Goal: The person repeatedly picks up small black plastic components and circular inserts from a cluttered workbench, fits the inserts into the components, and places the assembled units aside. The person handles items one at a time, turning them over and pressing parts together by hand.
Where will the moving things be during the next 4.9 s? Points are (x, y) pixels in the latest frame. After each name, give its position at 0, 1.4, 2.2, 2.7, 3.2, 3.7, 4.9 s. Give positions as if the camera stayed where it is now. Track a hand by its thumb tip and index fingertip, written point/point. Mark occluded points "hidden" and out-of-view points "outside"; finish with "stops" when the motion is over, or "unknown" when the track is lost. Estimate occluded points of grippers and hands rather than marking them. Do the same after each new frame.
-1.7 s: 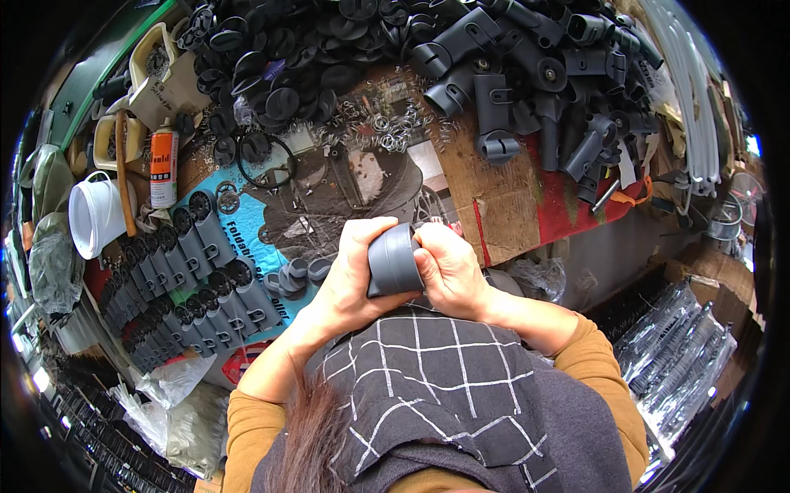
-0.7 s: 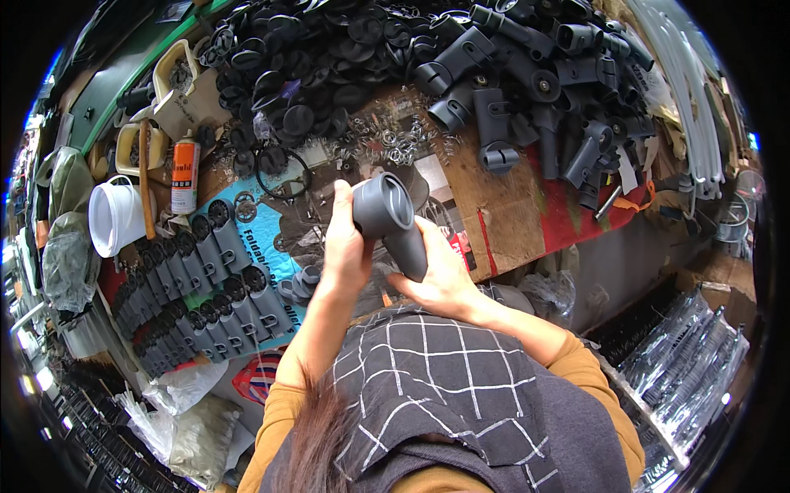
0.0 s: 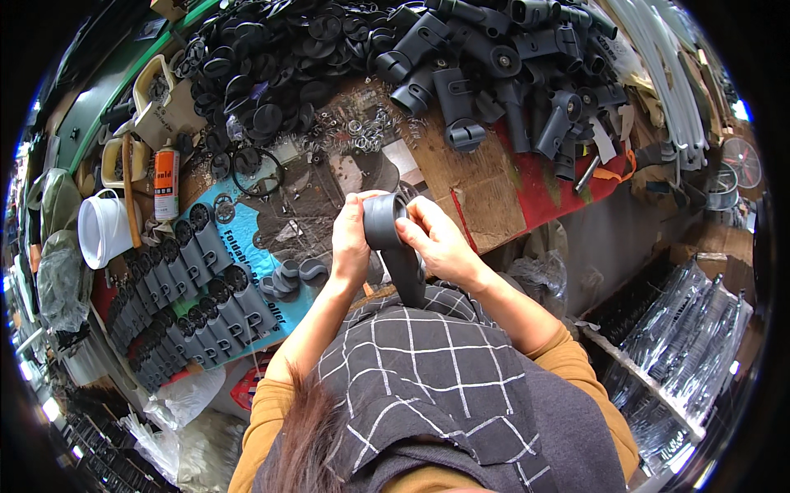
dark gray plastic joint with round head: (393, 240) (460, 213) stops
dark gray plastic joint with round head: (457, 107) (455, 101) (383, 238) (383, 238) (383, 238) (388, 248) (362, 229)
gray round slotted knob: hidden hidden (328, 142) (323, 255) (308, 258) stops
black circular insert cap: hidden hidden hidden hidden (336, 168) (379, 219) (379, 227)
left hand: (348, 195)/(385, 197) (409, 191)/(399, 176) (349, 195)/(340, 191) (317, 254)/(313, 249) (329, 190)/(322, 187) (373, 226)/(361, 214) (379, 272)/(361, 196)
right hand: (396, 226)/(403, 225) (449, 133)/(482, 105) (343, 136)/(345, 140) (333, 108)/(338, 104) (351, 179)/(359, 168) (392, 223)/(405, 217) (376, 225)/(390, 221)

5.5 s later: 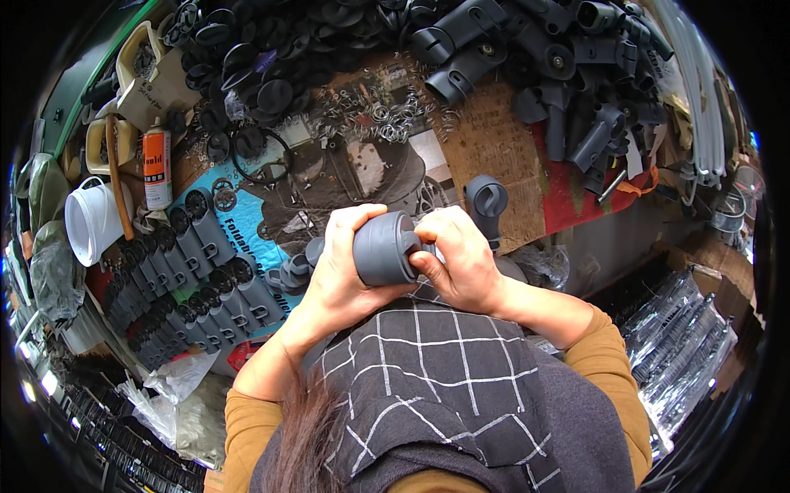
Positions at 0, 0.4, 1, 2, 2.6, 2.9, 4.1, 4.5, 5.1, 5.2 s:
dark gray plastic joint with round head: (384, 250) (389, 265) (377, 226) (413, 269) (430, 247) (420, 256) hidden hidden hidden hidden
black circular insert cap: (409, 244) (415, 260) (397, 217) (424, 247) hidden hidden hidden hidden hidden hidden
dark gray plastic joint with round head: hidden hidden hidden (600, 164) (600, 164) (600, 164) (600, 164) (608, 174) (409, 207) (409, 207)
left hand: (403, 286)/(378, 209) (408, 298)/(383, 221) (404, 263)/(363, 186) (373, 226)/(402, 217) (412, 232)/(398, 198) (427, 249)/(406, 202) (435, 260)/(438, 245) (411, 230)/(410, 216) (412, 198)/(399, 184) (417, 203)/(403, 185)
right hand: (411, 259)/(417, 236) (409, 272)/(417, 251) (408, 225)/(423, 212) (419, 245)/(427, 250) (424, 295)/(423, 257) (462, 213)/(502, 199) (553, 204)/(562, 205) (594, 187)/(590, 179) (390, 68)/(391, 54) (369, 47)/(366, 24)

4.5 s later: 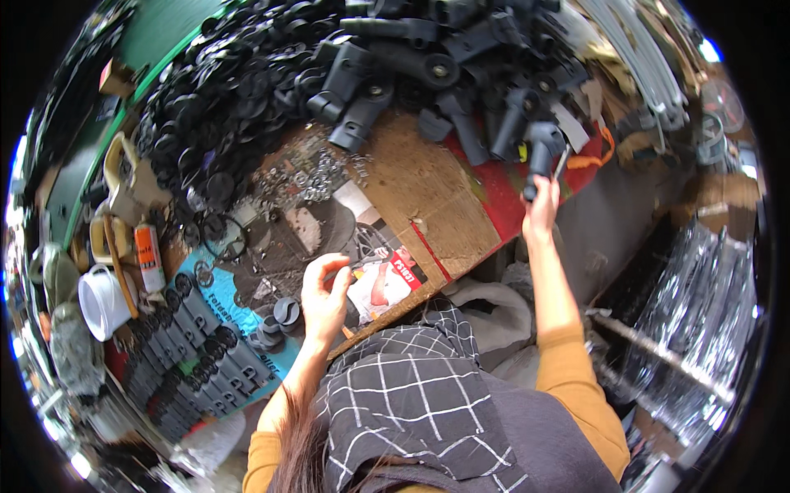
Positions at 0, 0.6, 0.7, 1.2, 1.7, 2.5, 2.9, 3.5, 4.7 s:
dark gray plastic joint with round head: (542, 154) (345, 253) (345, 253) (350, 274) (351, 278) (364, 279) (366, 277) (338, 264) (313, 254)
black circular insert cap: hidden hidden hidden (283, 128) (320, 249) (341, 251) (343, 253) (327, 240) (303, 231)
left hand: (350, 272)/(346, 260) (350, 245)/(339, 236) (356, 249)/(343, 237) (319, 245)/(312, 238) (324, 244)/(323, 235) (344, 260)/(332, 244) (347, 272)/(339, 248) (343, 283)/(323, 229) (262, 236)/(298, 224)
right hand: (535, 175)/(532, 169) (303, 139)/(300, 126) (286, 126)/(277, 108) (309, 139)/(308, 133) (340, 236)/(337, 233) (359, 256)/(361, 242) (360, 259)/(362, 247) (342, 233)/(353, 233) (328, 298)/(329, 245)

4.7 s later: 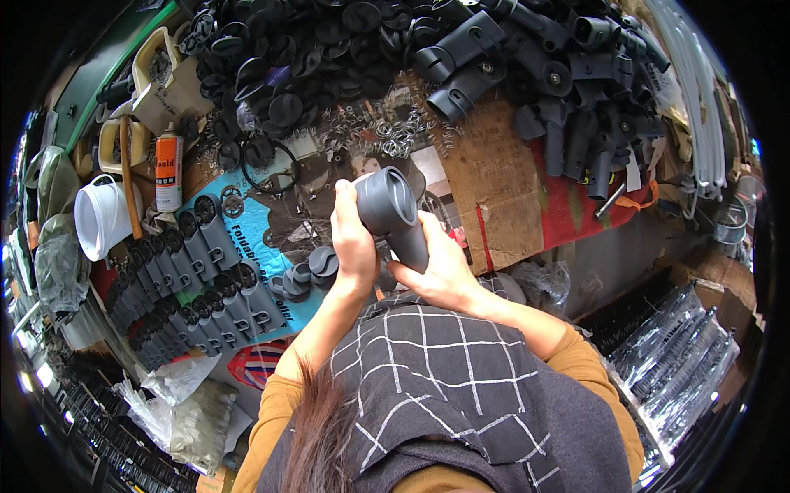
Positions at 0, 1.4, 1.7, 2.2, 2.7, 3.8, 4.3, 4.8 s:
dark gray plastic joint with round head: (395, 219) (491, 212) stops
black circular insert cap: (400, 196) (487, 189) stops
dark gray plastic joint with round head: (554, 136) (552, 122) (471, 192) (411, 249) (407, 248) (400, 235) (418, 265) (421, 239)
left hand: (337, 183)/(378, 180) (411, 192)/(415, 192) (444, 206)/(428, 175) (398, 234)/(395, 206) (419, 279)/(408, 201) (340, 190)/(388, 192) (369, 203)/(407, 213) (366, 180)/(403, 187)
right hand: (394, 268)/(406, 211) (540, 146)/(562, 131) (469, 229)/(498, 189) (412, 231)/(412, 206) (419, 237)/(427, 232) (399, 272)/(414, 212) (413, 251)/(431, 245) (412, 280)/(453, 211)

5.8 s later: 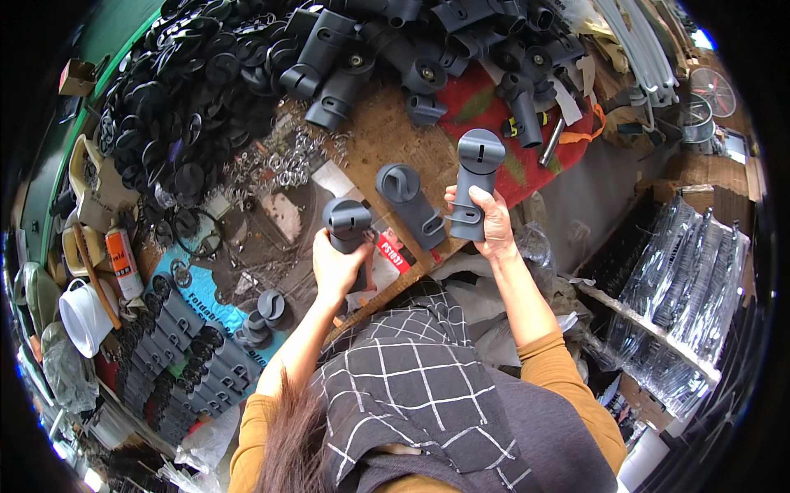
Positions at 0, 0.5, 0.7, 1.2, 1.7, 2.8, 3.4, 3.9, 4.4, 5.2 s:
dark gray plastic joint with round head: (409, 203) (409, 203) (409, 203) (409, 203) (435, 215) (472, 306) hidden hidden hidden hidden
dark gray plastic joint with round head: (349, 239) (355, 233) (346, 237) (331, 243) (321, 236) (460, 293) hidden hidden hidden hidden
dark gray plastic joint with round head: (475, 182) (453, 214) (459, 225) (388, 226) (363, 217) (480, 295) hidden hidden hidden hidden
dark gray plastic joint with round head: (522, 110) (522, 110) (522, 110) (522, 110) (522, 110) (522, 110) (522, 110) (522, 110) (522, 110) (371, 245)
left hand: (367, 245)/(335, 228) (372, 232)/(356, 224) (366, 235)/(350, 228) (348, 236)/(332, 231) (333, 231)/(322, 226) (458, 309)/(450, 292) (455, 268)/(450, 251) (491, 261)/(487, 236) (368, 306)/(365, 297) (368, 234)/(342, 215)
right hand: (475, 189)/(461, 180) (455, 213)/(437, 198) (460, 224)/(442, 206) (390, 252)/(400, 223) (443, 219)/(409, 201) (476, 302)/(467, 302) (466, 307)/(463, 313) (491, 330)/(491, 331) (517, 141)/(544, 142) (407, 109)/(440, 95)

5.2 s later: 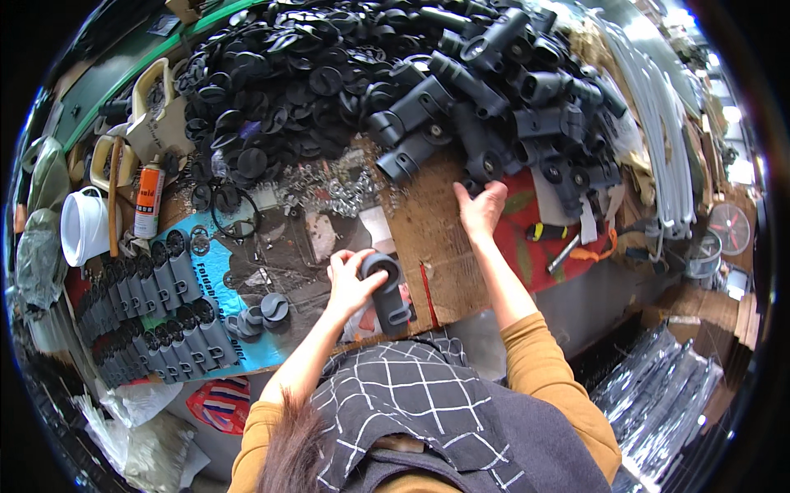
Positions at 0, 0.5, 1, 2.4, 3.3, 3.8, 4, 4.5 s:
dark gray plastic joint with round head: (386, 291) (380, 286) (380, 286) (382, 300) (369, 295) (356, 280) (358, 284) (368, 287)
dark gray plastic joint with round head: (479, 150) (379, 44) hidden hidden hidden hidden hidden hidden
black circular insert cap: hidden hidden (363, 157) (386, 280) (389, 288) (359, 260) (360, 265) (372, 268)
left hand: (385, 281)/(367, 255) (298, 170)/(291, 162) (351, 187)/(339, 177) (382, 315)/(371, 256) (382, 321)/(355, 260) (304, 244)/(343, 240) (314, 250)/(348, 248) (322, 248)/(360, 250)
right hand: (457, 186)/(488, 184) (382, 51)/(413, 39) (372, 169)/(383, 159) (394, 266)/(387, 264) (386, 283)/(388, 281) (356, 324)/(369, 273) (361, 310)/(380, 273) (365, 306)/(387, 267)

